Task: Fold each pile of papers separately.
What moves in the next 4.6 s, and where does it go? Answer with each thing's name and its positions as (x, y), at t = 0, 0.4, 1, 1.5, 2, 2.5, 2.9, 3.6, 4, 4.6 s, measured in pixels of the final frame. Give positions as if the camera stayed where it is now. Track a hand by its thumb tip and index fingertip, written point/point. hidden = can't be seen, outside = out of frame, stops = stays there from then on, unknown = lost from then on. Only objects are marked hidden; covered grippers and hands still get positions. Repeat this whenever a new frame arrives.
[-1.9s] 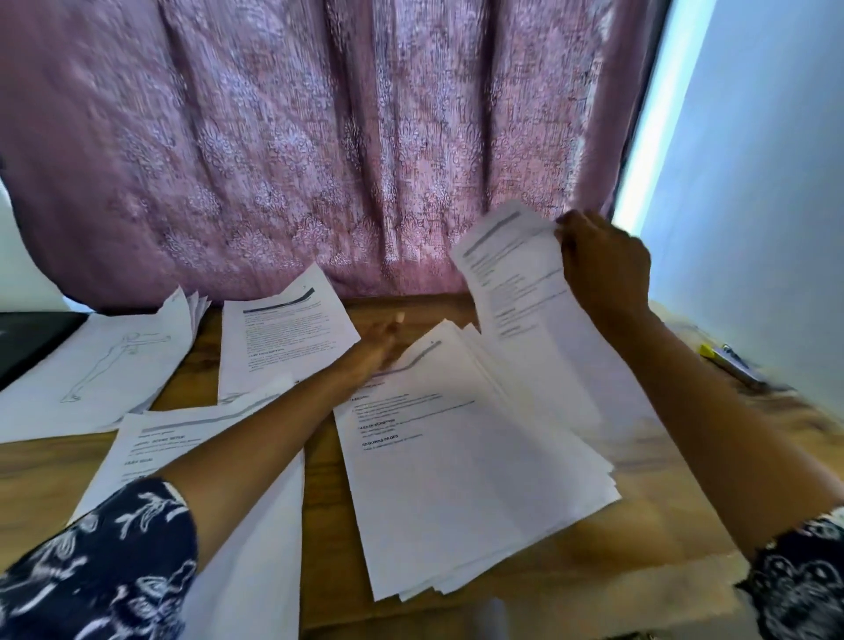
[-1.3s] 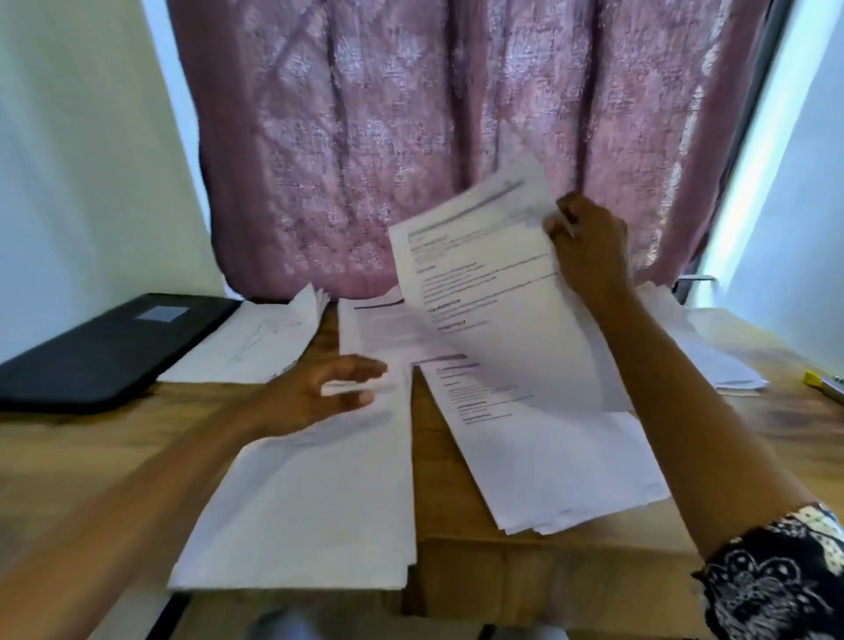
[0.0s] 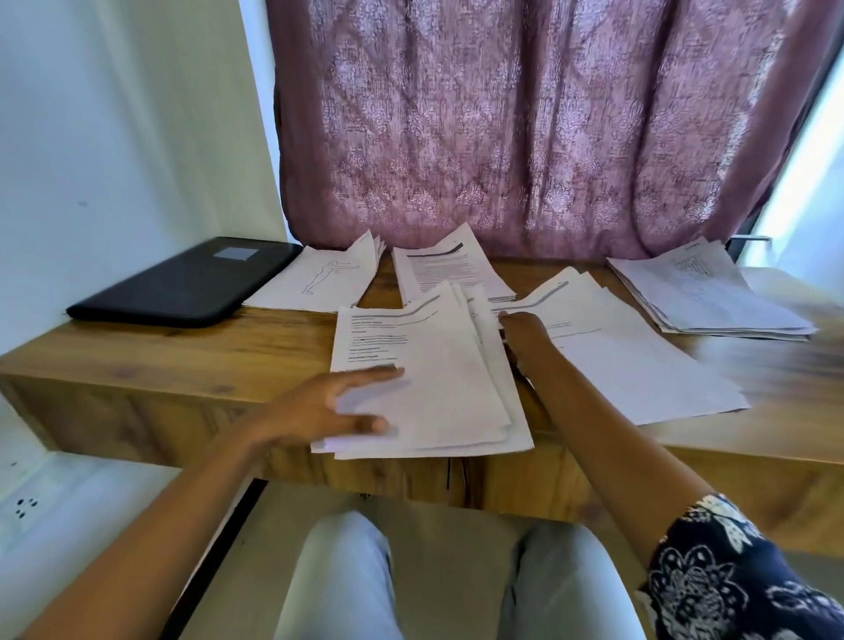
stack of printed sheets with grey header: (415, 372) (387, 385) (387, 375) (387, 375) (387, 375) (393, 380) (385, 338) (395, 380) (389, 383) (391, 374)
printed paper sheet: (620, 354) (620, 354) (620, 354) (585, 364) (599, 351) (583, 370) (530, 396) (482, 393) hidden hidden
left hand: (398, 419)/(410, 371) (350, 355)/(336, 330) (499, 322)/(492, 291) (555, 323)/(543, 302) (552, 307)/(542, 294) (396, 472)/(423, 377) (365, 376)/(375, 352) (341, 344)/(329, 332) (399, 317)/(388, 290) (552, 335)/(541, 311)
right hand: (493, 308)/(488, 319) (448, 333)/(464, 306) (582, 294)/(583, 288) (587, 303)/(597, 307) (611, 288)/(617, 288) (600, 296)/(607, 290) (575, 323)/(578, 317) (472, 326)/(475, 318) (528, 303)/(531, 291) (601, 307)/(614, 291)

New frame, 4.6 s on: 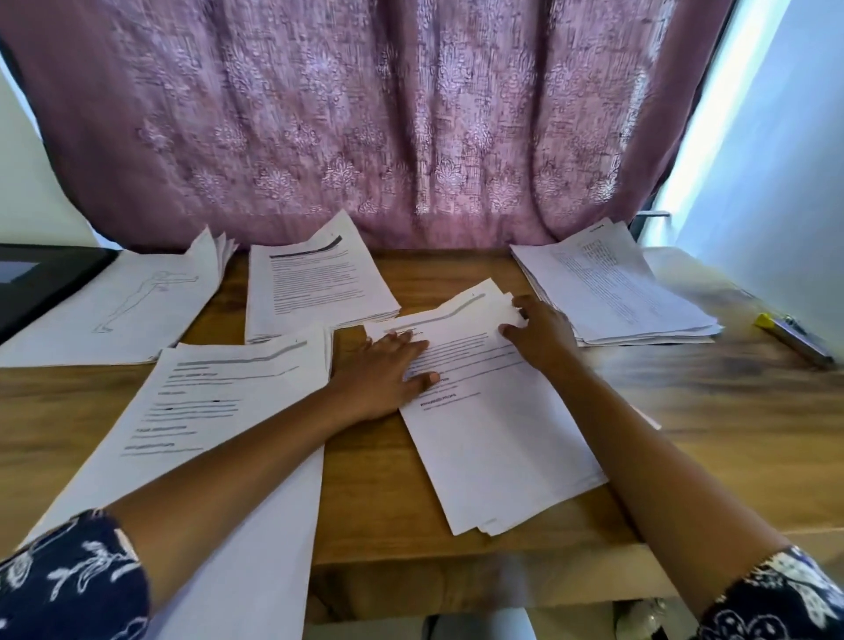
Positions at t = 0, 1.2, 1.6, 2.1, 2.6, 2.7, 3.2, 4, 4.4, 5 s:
stack of printed sheets with grey header: (211, 462) (219, 464) (206, 429) (232, 473) (237, 455) (232, 456) (223, 441) stops
printed paper sheet: (501, 402) (477, 419) (468, 464) (374, 469) hidden hidden hidden hidden hidden hidden
printed paper sheet: hidden hidden hidden (512, 408) (512, 408) (512, 408) (512, 408) (497, 407) (499, 402) (497, 390)
left hand: (438, 372)/(427, 333) outside/(237, 520) outside/(121, 543) outside/(188, 543) (144, 458)/(130, 404) (152, 457)/(132, 399) (445, 369)/(435, 322) (455, 329)/(444, 300) (440, 303)/(456, 314) (427, 301)/(428, 274)
right hand: (499, 324)/(514, 300) (511, 298)/(510, 281) (512, 345)/(507, 318) (362, 377)/(386, 354) (260, 417)/(288, 375) (271, 405)/(302, 367) (502, 333)/(523, 303) (490, 337)/(492, 290) (490, 349)/(478, 345) (496, 341)/(507, 314)

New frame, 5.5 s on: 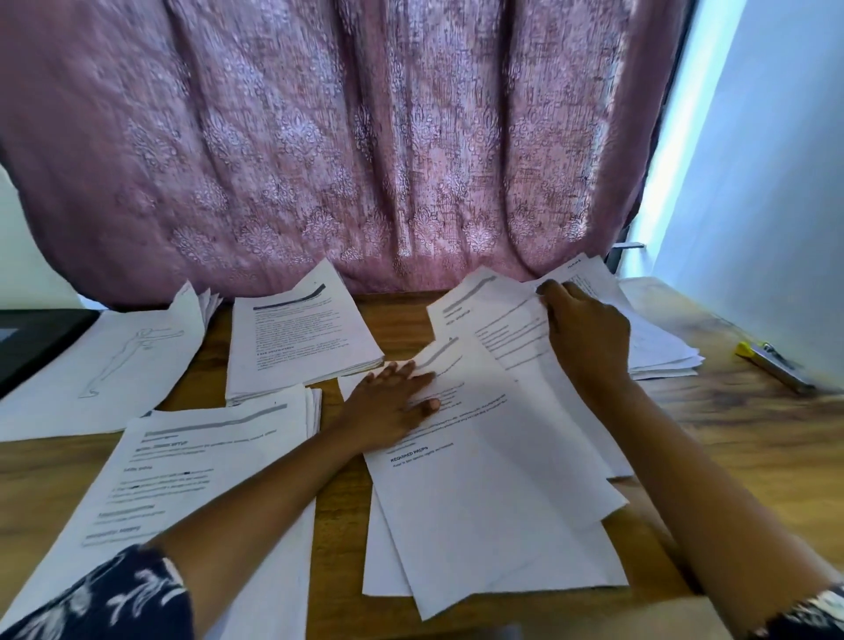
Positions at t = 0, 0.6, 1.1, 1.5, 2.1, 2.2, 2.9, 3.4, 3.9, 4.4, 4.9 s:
stack of printed sheets with grey header: (191, 508) (191, 508) (217, 522) (201, 475) (223, 514) (222, 510) (210, 542) (210, 522) stops
printed paper sheet: (514, 337) (378, 240) (413, 464) (465, 491) (344, 526) (341, 536) hidden hidden hidden hidden hidden
printed paper sheet: (554, 561) (554, 561) (554, 561) (554, 561) (554, 561) (554, 561) (554, 561) (554, 561) (548, 387) hidden (352, 586)
left hand: (439, 398)/(434, 367) (339, 329)/(340, 299) outside/(155, 636) outside/(93, 631) outside/(160, 597) (62, 580)/(111, 516) (264, 441)/(263, 375) (449, 416)/(435, 373) (452, 418)/(435, 377) (451, 370)/(428, 333) outside/(159, 600)
right hand: (546, 300)/(545, 293) (395, 146)/(408, 114) (451, 358)/(446, 339) (508, 389)/(506, 360) (325, 427)/(343, 396) (315, 438)/(339, 402) (417, 381)/(433, 358) (555, 368)/(545, 371) (556, 336)/(563, 323) (532, 177)/(551, 153) (435, 262)/(437, 259)

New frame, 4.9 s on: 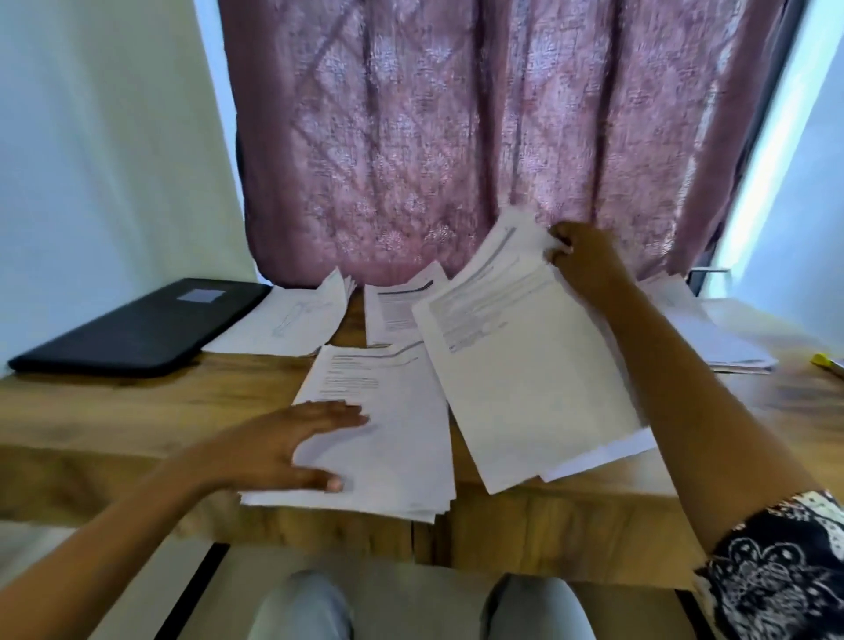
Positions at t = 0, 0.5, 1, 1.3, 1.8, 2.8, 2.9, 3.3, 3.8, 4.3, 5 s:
stack of printed sheets with grey header: (369, 429) (367, 387) (387, 398) (398, 416) (545, 383) (597, 365) (598, 363) (579, 371) (569, 375) (524, 339) (446, 277)
stack of printed sheets with black header: (398, 307) (398, 307) (398, 307) (398, 307) (398, 307) (417, 310) (415, 310) (413, 312) (405, 311) stops
printed paper sheet: (527, 363) (549, 434) (424, 474) (415, 503) hidden hidden hidden hidden hidden hidden hidden
left hand: (351, 480)/(379, 417) (306, 437)/(323, 414) (342, 460)/(360, 428) (353, 503)/(372, 438) (498, 391)/(476, 356) (474, 347)/(475, 323) (485, 339)/(488, 319) (480, 344)/(486, 332) (460, 352)/(467, 338) (481, 304)/(476, 297) (411, 310)/(400, 289)
right hand: (549, 247)/(549, 246) (595, 347)/(601, 333) (470, 355)/(468, 357) (438, 374)/(452, 357) (568, 349)/(570, 303) (636, 352)/(647, 326) (634, 348)/(646, 325) (614, 342)/(625, 321) (600, 346)/(609, 326) (578, 312)/(582, 291) (492, 298)/(499, 280)

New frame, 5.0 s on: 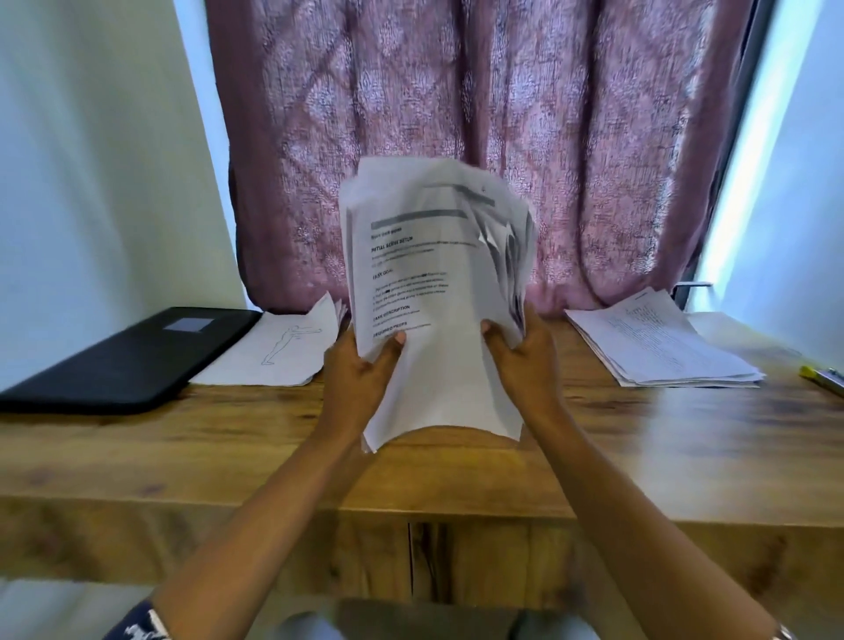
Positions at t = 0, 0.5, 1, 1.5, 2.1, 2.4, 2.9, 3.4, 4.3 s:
stack of printed sheets with grey header: (438, 303) (418, 320) (432, 312) (424, 332) (452, 452) (464, 484) (480, 482) (477, 458) (473, 458)
left hand: (404, 339)/(393, 317) (400, 383)/(394, 375) (389, 373)/(380, 362) (389, 360)/(377, 342) (406, 387)/(408, 379) (421, 407)/(406, 341) (471, 409)/(472, 377) (455, 367)/(461, 355) (447, 364)/(466, 378)
right hand: (485, 324)/(490, 306) (462, 363)/(466, 363) (472, 328)/(480, 333) (485, 283)/(478, 284) (514, 357)/(512, 355) (510, 388)/(511, 385) (498, 386)/(495, 354) (485, 382)/(498, 350) (485, 379)/(481, 370)

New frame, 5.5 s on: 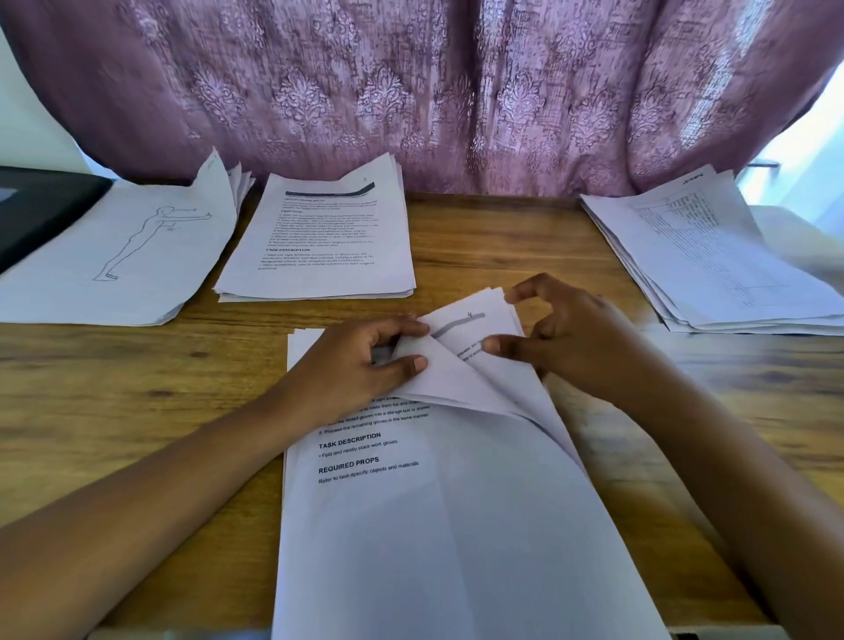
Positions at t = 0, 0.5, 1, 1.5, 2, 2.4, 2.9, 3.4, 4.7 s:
left hand: (428, 357)/(435, 323) (423, 362)/(436, 331) (434, 344)/(443, 330) (432, 331)/(439, 298) (425, 363)/(437, 334) (423, 310)/(439, 304) (427, 361)/(435, 333) (425, 357)/(436, 324) (365, 281)/(419, 262)
right hand: (478, 343)/(500, 292) (481, 380)/(482, 290) (468, 356)/(452, 315) (473, 335)/(491, 272) (478, 379)/(474, 301) (468, 384)/(452, 371) (474, 353)/(498, 302) (477, 377)/(479, 296) (472, 378)/(489, 344)

